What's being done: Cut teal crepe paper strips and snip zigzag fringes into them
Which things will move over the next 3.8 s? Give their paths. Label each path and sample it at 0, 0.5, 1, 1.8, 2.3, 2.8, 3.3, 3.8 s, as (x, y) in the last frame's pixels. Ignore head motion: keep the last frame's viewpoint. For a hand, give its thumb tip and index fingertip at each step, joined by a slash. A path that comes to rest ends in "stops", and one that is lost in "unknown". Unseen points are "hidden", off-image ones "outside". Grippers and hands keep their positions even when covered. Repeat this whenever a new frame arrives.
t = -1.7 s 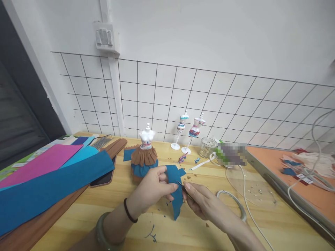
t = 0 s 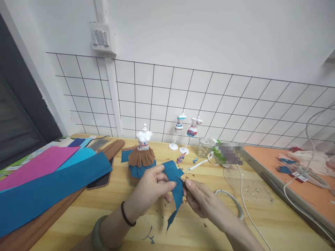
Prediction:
small dark thread snips: (184, 183) (186, 182) (187, 181) (188, 180) (192, 181) (184, 187) (181, 189) (180, 189)
left hand: (181, 183)/(178, 177) (181, 183)/(177, 175) (183, 184)/(176, 174) (185, 182)/(177, 174) (181, 178)/(176, 172) (178, 181)/(174, 163) (177, 188)/(172, 167) (180, 193)/(174, 173)
right hand: (186, 179)/(189, 198) (187, 177)/(190, 196) (187, 175)/(191, 195) (188, 174)/(193, 193) (180, 182)/(184, 189) (183, 178)/(185, 196) (182, 182)/(189, 202) (181, 184)/(187, 204)

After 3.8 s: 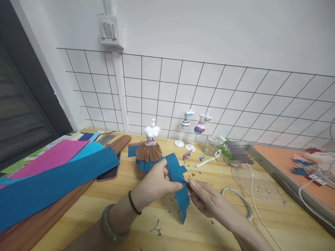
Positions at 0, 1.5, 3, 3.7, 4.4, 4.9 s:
teal crepe paper strip with zigzag edge: (181, 188) (180, 189) (189, 189) (191, 189) (182, 180) (179, 183)
small dark thread snips: (188, 185) (188, 185) (192, 177) (193, 176) (199, 176) (191, 175)
left hand: (189, 189)/(182, 168) (188, 188)/(181, 171) (189, 178)/(183, 166) (190, 177)/(183, 164) (186, 173)/(184, 168) (186, 172)/(185, 170)
right hand: (190, 180)/(195, 200) (189, 181)/(188, 196) (193, 173)/(199, 192) (193, 171)/(202, 191) (192, 175)/(189, 179) (191, 176)/(188, 188)

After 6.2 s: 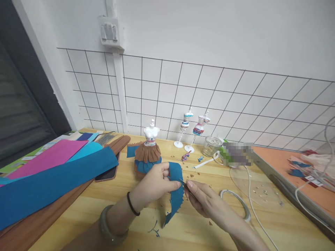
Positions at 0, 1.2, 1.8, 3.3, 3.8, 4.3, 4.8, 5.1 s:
teal crepe paper strip with zigzag edge: (177, 191) (179, 188) (184, 188) (189, 189) (186, 182) (179, 181) (180, 186) (179, 187)
small dark thread snips: (186, 185) (188, 182) (191, 179) (192, 176) (195, 172) (193, 178) (189, 184) (187, 186)
left hand: (186, 186)/(184, 177) (184, 178)/(184, 174) (189, 178)/(185, 172) (189, 178)/(188, 180) (188, 176)/(186, 176) (182, 169)/(182, 171) (188, 184)/(183, 177) (186, 185)/(182, 179)
right hand: (188, 180)/(190, 199) (189, 178)/(191, 195) (192, 174)/(196, 194) (193, 171)/(200, 191) (194, 173)/(188, 178) (188, 179)/(186, 187) (190, 178)/(191, 197) (188, 179)/(192, 200)

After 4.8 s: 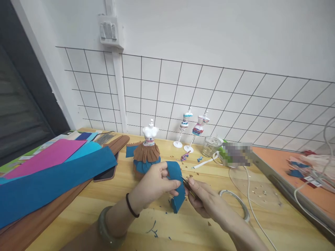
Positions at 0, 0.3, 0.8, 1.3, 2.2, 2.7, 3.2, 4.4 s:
teal crepe paper strip with zigzag edge: (178, 187) (178, 188) (178, 188) (177, 189) (182, 186) (183, 183) stops
small dark thread snips: (187, 185) (186, 186) (185, 185) (185, 185) (189, 181) (190, 178) stops
left hand: (186, 184)/(181, 177) (185, 186)/(181, 179) (185, 187)/(181, 180) (185, 186)/(182, 180) (186, 180)/(183, 175) (187, 174)/(181, 170) (186, 178)/(177, 170) (187, 176)/(181, 168)
right hand: (189, 178)/(190, 198) (187, 180)/(191, 201) (186, 180)/(192, 201) (186, 180)/(191, 201) (189, 176)/(195, 197) (191, 173)/(196, 194) stops

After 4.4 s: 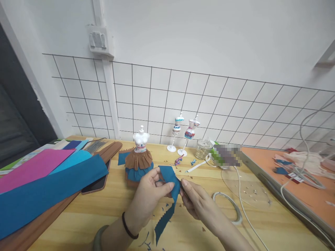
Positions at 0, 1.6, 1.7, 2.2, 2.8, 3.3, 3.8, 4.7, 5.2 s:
teal crepe paper strip with zigzag edge: (175, 190) (173, 190) (173, 190) (170, 190) (162, 200) (162, 214) (163, 217) stops
small dark thread snips: (181, 183) (188, 181) (187, 183) (181, 187) (178, 208) (174, 220) (174, 223) stops
left hand: (178, 182)/(173, 174) (174, 180)/(174, 173) (174, 180)/(175, 173) (176, 184)/(174, 172) (173, 196)/(175, 191) (172, 205)/(176, 205) (172, 210)/(174, 201) (175, 213)/(176, 207) (175, 212)/(175, 207)
right hand: (182, 179)/(186, 199) (178, 184)/(178, 185) (175, 188)/(178, 191) (181, 178)/(183, 198) (179, 198)/(183, 226) (174, 210)/(181, 241) (174, 214)/(181, 243) (173, 217)/(182, 243) (174, 217)/(182, 243)

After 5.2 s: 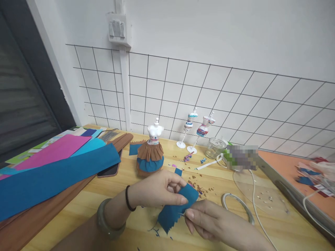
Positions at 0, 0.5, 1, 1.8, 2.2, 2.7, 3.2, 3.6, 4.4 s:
teal crepe paper strip with zigzag edge: (176, 209) (176, 209) (172, 197) (182, 184) (179, 185) (181, 188) stops
small dark thread snips: (184, 215) (184, 215) (190, 206) (198, 185) (195, 186) (191, 185) (190, 184) stops
left hand: (189, 204)/(188, 200) (189, 204)/(188, 199) (186, 186)/(185, 185) (190, 179)/(186, 161) (186, 176)/(186, 167) (188, 182)/(186, 166) (188, 181)/(186, 167) stops
right hand: (186, 209)/(193, 235) (186, 210)/(193, 235) (193, 200)/(193, 222) (183, 190)/(192, 197) (195, 176)/(188, 192) (192, 179)/(196, 201) (190, 180)/(196, 200) stops

